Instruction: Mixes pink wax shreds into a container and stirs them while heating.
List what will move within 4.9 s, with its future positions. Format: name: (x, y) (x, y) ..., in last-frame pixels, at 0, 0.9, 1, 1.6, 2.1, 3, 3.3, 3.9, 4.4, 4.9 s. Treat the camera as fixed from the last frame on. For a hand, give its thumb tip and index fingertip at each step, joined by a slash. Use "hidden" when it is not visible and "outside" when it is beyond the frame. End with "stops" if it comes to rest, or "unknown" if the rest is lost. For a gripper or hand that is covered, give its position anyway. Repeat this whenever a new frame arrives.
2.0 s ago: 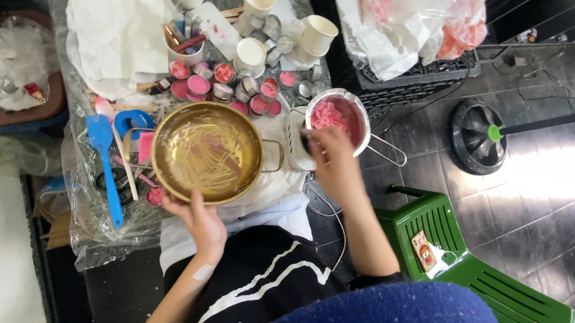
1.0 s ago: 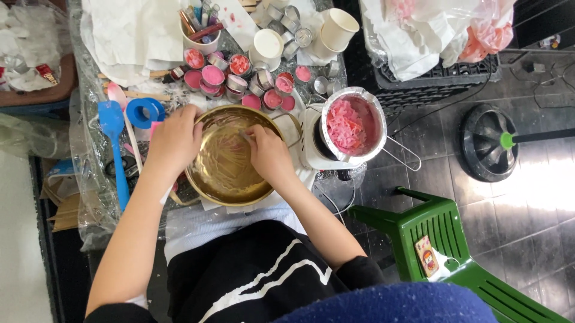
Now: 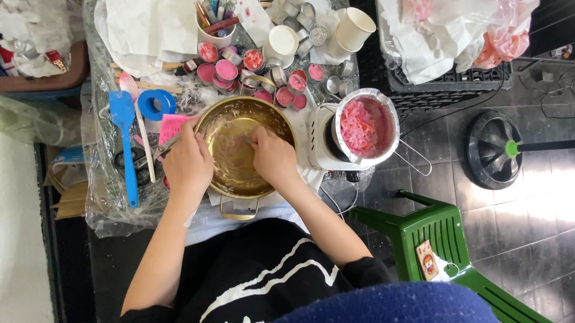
right hand: (255, 146)/(258, 141) (248, 156)/(247, 152) (248, 158)/(246, 154) (251, 144)/(252, 140) (256, 136)/(258, 133) (247, 139)/(249, 136) (245, 154)/(240, 149) (240, 140)/(238, 136) (237, 147)/(232, 145) (241, 152)/(233, 150)

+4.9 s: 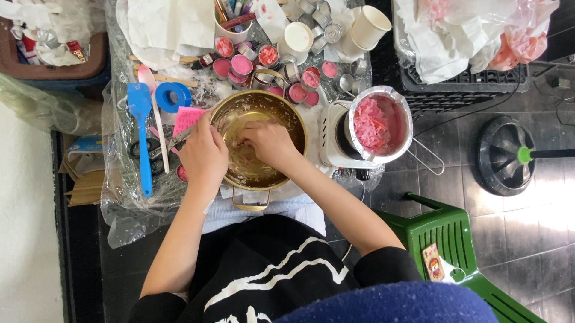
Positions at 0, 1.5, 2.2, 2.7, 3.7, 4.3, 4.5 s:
right hand: (250, 142)/(242, 140) (245, 147)/(241, 144) (253, 144)/(251, 141) (252, 142)/(250, 138) (243, 142)/(239, 140) (247, 155)/(244, 152) (242, 150)/(239, 147)

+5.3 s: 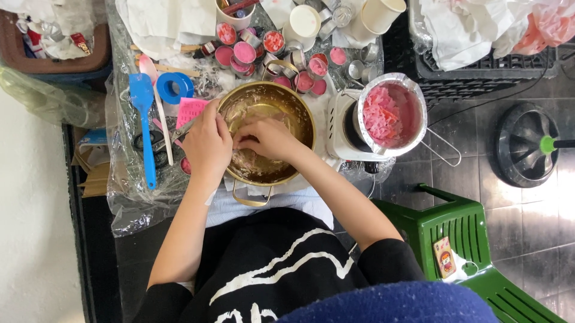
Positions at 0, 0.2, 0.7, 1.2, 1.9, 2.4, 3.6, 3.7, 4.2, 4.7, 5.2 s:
left hand: (220, 116)/(217, 100) (218, 115)/(217, 100) (219, 114)/(217, 98) (219, 115)/(218, 99) (221, 112)/(221, 98) (222, 109)/(223, 96) (201, 112)/(203, 91) (201, 110)/(205, 91) (215, 111)/(219, 91) (215, 112)/(219, 93) (208, 108)/(212, 87)
right hand: (241, 149)/(237, 145) (240, 144)/(237, 140) (239, 149)/(237, 146) (240, 151)/(237, 148) (240, 140)/(236, 134) (240, 141)/(238, 137) (249, 106)/(237, 97) (250, 110)/(235, 102) (256, 100)/(249, 93) (248, 123)/(238, 119) (258, 104)/(250, 98)

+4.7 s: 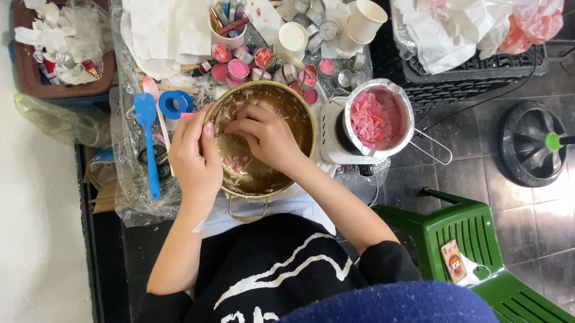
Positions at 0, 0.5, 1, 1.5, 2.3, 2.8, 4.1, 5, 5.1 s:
gold two-handled pot: (259, 139) (257, 133) (274, 113) (399, 88) (475, 65) (468, 66) (463, 69) (258, 148) (262, 153)
thin metal scraping tool: hidden hidden hidden hidden (433, 96) (412, 106) hidden (402, 117) (402, 117)
left hand: (207, 123)/(210, 105) (199, 119)/(202, 100) (217, 89)/(221, 67) (372, 34)/(388, 20) (444, 37)/(478, 14) (442, 53)/(482, 31) (435, 47)/(472, 36) (226, 109)/(223, 100) (237, 115)/(236, 106)
right hand: (241, 132)/(231, 128) (248, 113)/(240, 108) (270, 108)/(259, 103) (375, 102)/(362, 94) (420, 101)/(423, 94) (399, 117)/(403, 108) (422, 117)/(423, 109) (396, 125)/(403, 118) (398, 125)/(400, 117)

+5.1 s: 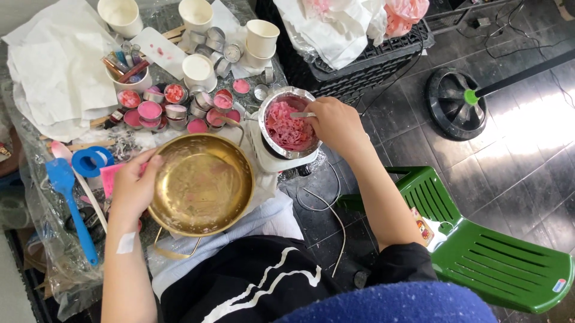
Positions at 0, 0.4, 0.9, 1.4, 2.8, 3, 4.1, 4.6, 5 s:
gold two-handled pot: (199, 185) (201, 182) (196, 186) (201, 186) (50, 86) (48, 81) stops
thin metal scraping tool: (305, 115) (303, 113) (269, 124) (226, 138) (153, 175) stops
blue silicone spatula: (72, 204) (72, 204) (72, 204) (72, 204) (72, 204) (72, 204) (72, 204) (72, 204) (76, 215)
left hand: (159, 158)/(158, 149) (162, 155)/(159, 141) (146, 203)/(147, 198) (170, 235)/(159, 222) (31, 134)/(42, 137) (25, 157)/outside (234, 192)/(217, 163) (228, 192)/(216, 165) (73, 221)/(58, 227)
right hand: (309, 121)/(309, 114) (308, 118)/(299, 111) (302, 113)/(296, 111) (232, 153)/(226, 145) (145, 164)/(141, 149) (201, 160)/(197, 154) (274, 125)/(275, 115) (300, 130)/(278, 96) (147, 208)/(123, 195)

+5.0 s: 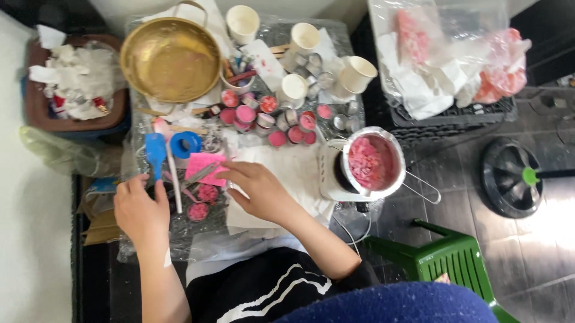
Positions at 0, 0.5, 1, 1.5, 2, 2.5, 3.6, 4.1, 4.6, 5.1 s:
blue silicone spatula: (158, 175) (146, 171) (264, 173) (268, 177) (291, 159) stops
white plastic spoon with pink wax: (172, 163) (172, 163) (172, 163) (155, 153) (276, 174) (338, 168) (354, 171) (354, 171) (352, 169) (344, 161)
left hand: (159, 181)/(146, 181) (147, 178)/(141, 180) (236, 184)/(238, 176) (164, 162)/(160, 165) (264, 188)/(261, 178) (324, 176)/(325, 168) (344, 186)/(341, 183) (340, 182)/(341, 184) (340, 181)/(338, 183) (342, 170)/(343, 159)
right hand: (231, 191)/(219, 174) (225, 184)/(213, 167) (263, 166)/(257, 170) (261, 176)/(274, 155) (311, 168)/(311, 151) (382, 169)/(380, 158) (404, 157)/(411, 151) (403, 153)/(412, 151) (399, 154)/(405, 149) (394, 157)/(392, 149)

